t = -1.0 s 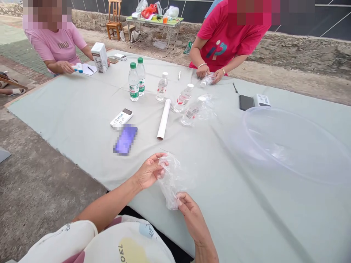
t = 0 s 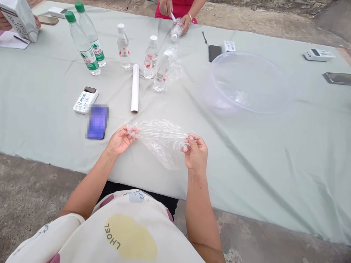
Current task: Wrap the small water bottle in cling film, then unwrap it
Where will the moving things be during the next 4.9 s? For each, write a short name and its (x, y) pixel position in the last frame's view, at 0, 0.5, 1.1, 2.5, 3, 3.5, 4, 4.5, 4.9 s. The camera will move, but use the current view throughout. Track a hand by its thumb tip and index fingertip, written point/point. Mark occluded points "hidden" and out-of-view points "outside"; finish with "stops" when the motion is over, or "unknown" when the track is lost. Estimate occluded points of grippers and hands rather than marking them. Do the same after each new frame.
small water bottle with red label: (150, 58) (150, 58) (150, 58) (145, 58) (166, 139) (161, 144) stops
piece of clear cling film: (162, 140) (172, 145) (174, 149) (183, 150) (183, 150) (183, 150) (183, 150) (183, 150) (183, 153)
left hand: (130, 133)/(128, 130) (161, 152)/(163, 146) (149, 162)/(156, 139) (146, 66)/(143, 60) (165, 134)/(166, 139) (159, 141)/(157, 145) (166, 145)/(158, 147) (169, 146)/(160, 145) (163, 145)/(155, 143)
right hand: (188, 136)/(188, 138) (196, 142)/(198, 146) (180, 146)/(179, 137) (148, 160)/(157, 137) (149, 157)/(161, 134) (154, 156)/(163, 134) (171, 159)/(175, 143) (159, 167)/(163, 165) (162, 176)/(155, 176)

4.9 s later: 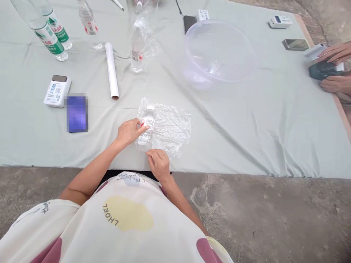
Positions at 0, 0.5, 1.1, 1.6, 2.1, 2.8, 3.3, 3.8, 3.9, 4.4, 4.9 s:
small water bottle with red label: (147, 127) (144, 126) (143, 133) (144, 132) (148, 134) (144, 126) (147, 128) (150, 128) (151, 128) (165, 131) (172, 136)
piece of clear cling film: (166, 129) (163, 129) (160, 135) (161, 132) (163, 137) (157, 126) (152, 124) (154, 126) (155, 126) (166, 133) (173, 136)
left hand: (148, 126)/(141, 127) (136, 145)/(134, 144) (136, 148)/(137, 149) (146, 148)/(144, 143) (150, 148)/(148, 145) (144, 145)/(147, 149) (154, 147)/(156, 151) (161, 159)/(165, 157) (159, 157)/(162, 156) (163, 141)/(163, 134) (171, 142)/(168, 133)
right hand: (151, 155)/(145, 156) (152, 124)/(148, 123) (133, 113)/(133, 109) (141, 107)/(146, 116) (149, 120)/(151, 118) (144, 122)/(147, 116) (156, 122)/(156, 118) (146, 130)/(149, 123) (150, 130)/(153, 123) (172, 136)/(175, 129) (175, 140)/(173, 134)

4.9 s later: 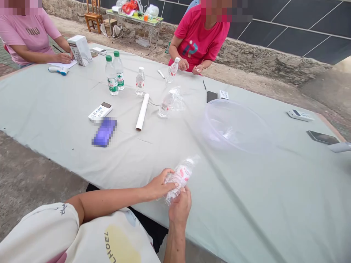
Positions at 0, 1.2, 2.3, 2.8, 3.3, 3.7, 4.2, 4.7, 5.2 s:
small water bottle with red label: (179, 180) (180, 188) (185, 105) (182, 80) stops
piece of clear cling film: (179, 180) (179, 187) (184, 104) (182, 79) stops
piece of clear cling film: hidden hidden hidden hidden hidden (205, 135) (154, 153) (157, 161) (165, 163)
left hand: (176, 186)/(176, 175) (165, 173)/(175, 188) (160, 165)/(164, 165) (160, 165)/(164, 167) (159, 165)/(163, 167) (161, 151)/(164, 157) (153, 148)/(158, 148) (153, 154)/(152, 158) (163, 172)/(158, 169)
right hand: (181, 186)/(180, 179) (174, 185)/(188, 184) (191, 99)/(197, 94) (222, 110)/(224, 113) unknown

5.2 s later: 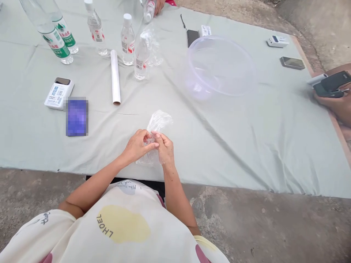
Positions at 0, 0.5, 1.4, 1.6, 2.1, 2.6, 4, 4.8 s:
small water bottle with red label: (128, 41) (128, 41) (128, 41) (128, 41) (128, 41) (128, 41) hidden (137, 140)
piece of clear cling film: (155, 134) (152, 139) (154, 141) (152, 142) (152, 144) (154, 142) stops
left hand: (155, 143)/(149, 142) (146, 138)/(140, 140) (133, 137)/(131, 133) (131, 132)/(133, 127) (131, 148)/(136, 139) (128, 153)/(138, 134) unknown
right hand: (158, 133)/(152, 133) (153, 138)/(152, 139) (139, 148)/(141, 133) (134, 155)/(135, 130) (150, 153)/(153, 130) (170, 138)/(169, 132) (130, 153)/(137, 125) (134, 151)/(136, 127)

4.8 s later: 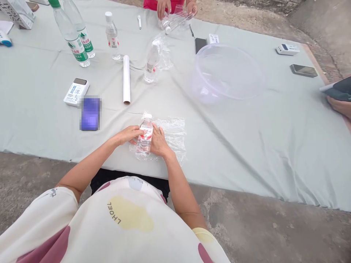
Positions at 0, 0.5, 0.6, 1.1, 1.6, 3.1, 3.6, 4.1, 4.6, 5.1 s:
small water bottle with red label: (145, 136) (145, 137) (146, 136) (146, 138) (140, 136) (150, 138) (166, 135) (186, 143) (172, 137) (163, 139)
piece of clear cling film: (162, 139) (162, 139) (162, 139) (162, 139) (159, 139) (161, 142) (170, 133) (185, 142) (172, 136) (163, 139)
left hand: (147, 132)/(148, 134) (150, 132)/(145, 127) (152, 132)/(145, 126) (150, 134)/(142, 127) (130, 141)/(126, 146) (145, 161)/(148, 161) (176, 167)/(181, 159) (174, 157)/(178, 151) (169, 155)/(164, 134) (151, 149)/(149, 129)
right hand: (141, 147)/(144, 125) (160, 135)/(159, 128) (154, 145)/(154, 142) (160, 161)/(157, 159) (140, 140)/(138, 135) (155, 128)/(153, 126) (163, 136)/(164, 130) (188, 141)/(192, 134) (184, 139)/(183, 134) (197, 129)/(178, 119)

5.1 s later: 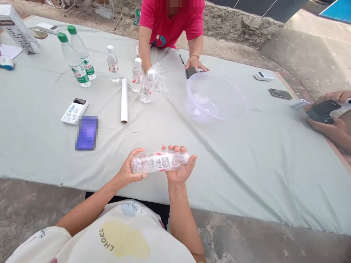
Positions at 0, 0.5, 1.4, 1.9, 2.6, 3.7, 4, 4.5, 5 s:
small water bottle with red label: (160, 161) (166, 117) (163, 84) stops
piece of clear cling film: (160, 161) (165, 119) (163, 85) stops
piece of clear cling film: hidden hidden hidden hidden (158, 143) (149, 146) (150, 143) (155, 147) (160, 162)
left hand: (148, 174)/(146, 151) (151, 146)/(156, 145) (155, 148)/(160, 149) (154, 147)/(159, 148) (146, 144)/(143, 145) (144, 144)/(141, 146) (137, 140)/(133, 142) (144, 144)/(149, 143) (150, 161)/(153, 151)
right hand: (193, 153)/(174, 142) (172, 105)/(174, 107) (193, 69)/(191, 74) unknown

